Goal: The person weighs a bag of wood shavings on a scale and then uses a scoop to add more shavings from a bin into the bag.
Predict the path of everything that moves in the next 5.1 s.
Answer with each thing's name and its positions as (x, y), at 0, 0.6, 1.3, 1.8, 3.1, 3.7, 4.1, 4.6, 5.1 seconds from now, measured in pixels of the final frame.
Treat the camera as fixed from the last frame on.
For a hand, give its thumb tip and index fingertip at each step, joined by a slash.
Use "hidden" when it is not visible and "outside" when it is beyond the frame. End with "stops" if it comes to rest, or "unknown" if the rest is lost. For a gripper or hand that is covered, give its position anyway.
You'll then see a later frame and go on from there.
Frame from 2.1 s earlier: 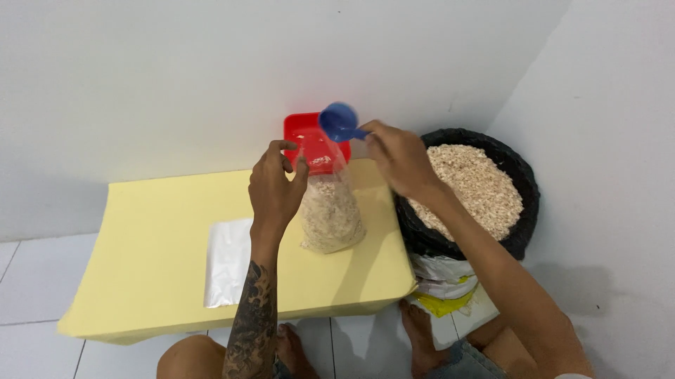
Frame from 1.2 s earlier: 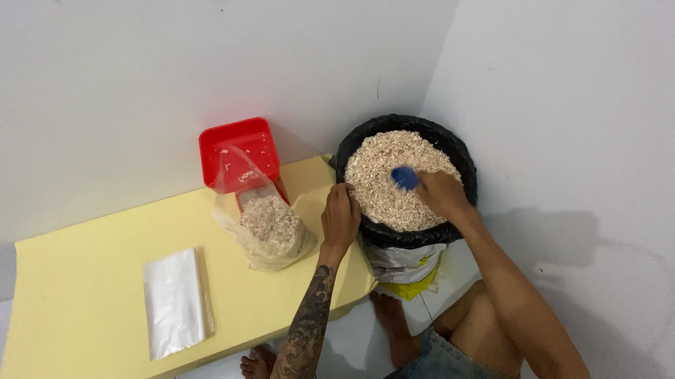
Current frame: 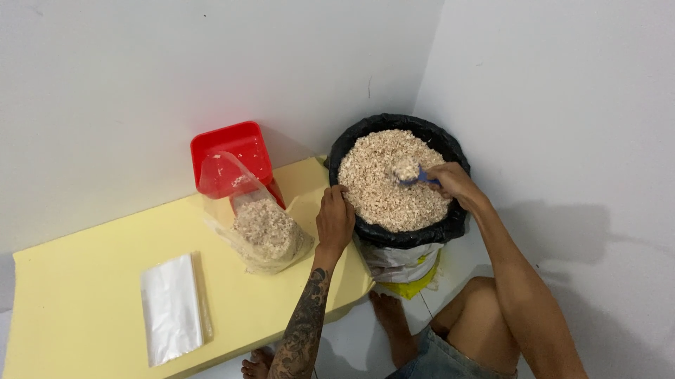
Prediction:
blue plastic scoop: (409, 173) (407, 165) (224, 156) (223, 167) (378, 180) (392, 176) (400, 178) (397, 170) (383, 152)
left hand: (342, 201)/(344, 191) (345, 191)/(344, 181) (196, 193)/(180, 183) (186, 195)/(175, 184) (342, 203)/(340, 193) (343, 206)/(345, 194) (342, 206)/(344, 194) (343, 205)/(344, 194) (330, 179)/(326, 165)
right hand: (428, 174)/(426, 183) (429, 171)/(423, 176) (258, 156)/(248, 161) (252, 171)/(256, 169) (397, 186)/(393, 187) (404, 186)/(401, 187) (413, 179)/(406, 186) (418, 173)/(412, 175) (404, 157)/(396, 159)

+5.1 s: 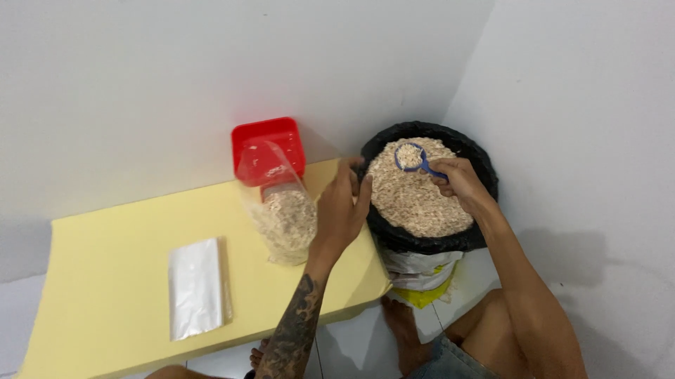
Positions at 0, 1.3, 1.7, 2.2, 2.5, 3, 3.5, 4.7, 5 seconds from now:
blue plastic scoop: (411, 158) (263, 127) (388, 184) (414, 193) (443, 171) (417, 181) (426, 178) (251, 143) (250, 147)
left hand: (364, 177)/(360, 163) (226, 175)/(204, 155) (367, 198)/(366, 183) (371, 214)/(372, 201) (369, 212)/(371, 200) (369, 213)/(372, 200) (370, 212)/(370, 198) (224, 179)/(217, 172) (218, 181)/(218, 175)
right hand: (432, 164)/(423, 166) (292, 140)/(291, 143) (412, 191)/(407, 191) (433, 202)/(429, 200) (453, 187)/(453, 189) (434, 184)/(431, 191) (446, 181)/(438, 183) (281, 144)/(282, 149) (278, 148)/(285, 146)

